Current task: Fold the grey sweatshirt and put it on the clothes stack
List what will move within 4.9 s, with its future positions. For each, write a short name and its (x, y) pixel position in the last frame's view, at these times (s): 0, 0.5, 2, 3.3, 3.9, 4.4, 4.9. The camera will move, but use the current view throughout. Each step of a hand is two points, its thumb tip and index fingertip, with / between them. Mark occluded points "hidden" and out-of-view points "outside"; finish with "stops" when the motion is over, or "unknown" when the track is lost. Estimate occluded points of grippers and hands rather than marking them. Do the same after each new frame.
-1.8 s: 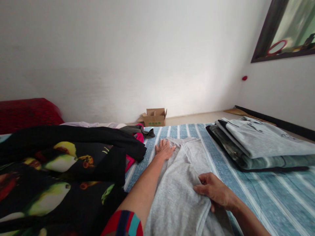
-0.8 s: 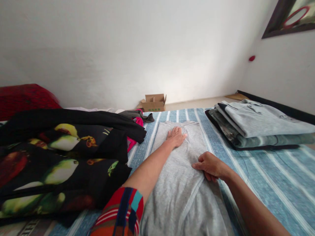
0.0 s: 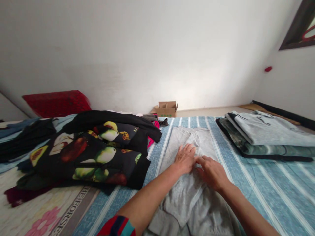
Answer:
grey sweatshirt with black lettering: (191, 176) (193, 181) (191, 197) (193, 198) (191, 196) outside (217, 208)
left hand: (198, 158)/(196, 150) (196, 164)/(193, 154) outside outside/(169, 230) outside/(175, 226) unknown
right hand: (199, 167)/(196, 164) (200, 179)/(199, 174) outside outside outside unknown

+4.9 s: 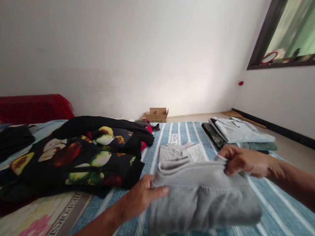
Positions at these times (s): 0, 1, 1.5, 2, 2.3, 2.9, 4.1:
grey sweatshirt with black lettering: (201, 189) (185, 169) (184, 171) (185, 171) (185, 171) (185, 175) (185, 174)
right hand: (231, 176)/(224, 180) (193, 150)/(193, 146) (194, 143)/(194, 145) (196, 143)/(195, 145) (197, 142)/(199, 145) (199, 145)/(200, 147) (185, 157)/(184, 150)

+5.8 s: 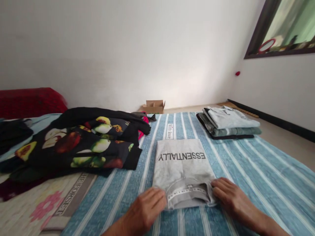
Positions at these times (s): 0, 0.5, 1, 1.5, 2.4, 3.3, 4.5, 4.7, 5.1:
grey sweatshirt with black lettering: (183, 170) (185, 172) (185, 171) (187, 172) (184, 169) (183, 172) (184, 169) (184, 169) (189, 166)
left hand: (162, 206)/(170, 206) (164, 196)/(171, 189) (166, 189)/(172, 179) (160, 199)/(167, 188) (180, 198)/(184, 180) (160, 170)/(155, 164) (168, 168)/(163, 163) (179, 161)/(171, 148) (188, 159)/(185, 146)
right hand: (216, 193)/(219, 204) (218, 210)/(204, 200) (224, 220)/(206, 204) (226, 224)/(213, 210) (200, 210)/(197, 190) (215, 180)/(215, 175) (212, 177)/(209, 165) (202, 173)/(195, 175) (183, 173)/(196, 183)

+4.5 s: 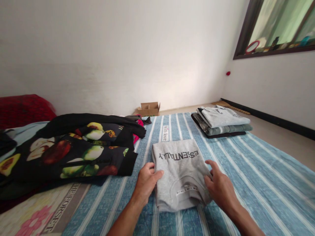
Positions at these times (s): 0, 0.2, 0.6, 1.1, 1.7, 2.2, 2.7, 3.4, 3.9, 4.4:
grey sweatshirt with black lettering: (180, 170) (180, 170) (185, 167) (193, 167) (195, 190) (193, 183) (191, 176) (182, 166) stops
left hand: (164, 171)/(159, 166) (175, 163)/(166, 150) (184, 160)/(180, 147) (163, 140)/(162, 140) (174, 187)/(181, 155) (183, 151)/(188, 155) (178, 150)/(179, 150) (163, 147)/(165, 147) (163, 145)/(163, 146) (164, 154)/(163, 156)
right hand: (209, 176)/(205, 164) (198, 172)/(192, 175) (179, 174)/(192, 183) (208, 171)/(206, 175) (210, 165)/(217, 181) (196, 147)/(190, 154) (204, 146)/(201, 138) (198, 144)/(200, 134) (193, 142)/(197, 145) (199, 156)/(202, 161)

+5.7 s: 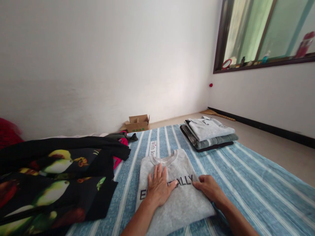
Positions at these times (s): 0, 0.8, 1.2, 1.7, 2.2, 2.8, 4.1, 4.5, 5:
grey sweatshirt with black lettering: (171, 189) (174, 192) (174, 192) (175, 192) (175, 191) (172, 194) (175, 195) stops
left hand: (175, 181)/(165, 168) (199, 202)/(187, 183) (190, 192)/(182, 178) (177, 183)/(166, 170) (170, 170)/(161, 161) (142, 182)/(140, 186) (143, 189)/(141, 197) (143, 190)/(141, 197) (141, 192)/(141, 198)
right hand: (194, 184)/(199, 188) (196, 185)/(203, 192) (196, 186)/(202, 192) (195, 185)/(202, 191) (195, 185)/(202, 191) (195, 186)/(202, 192) (196, 188)/(202, 195) (196, 188)/(203, 198) (196, 188)/(203, 198)

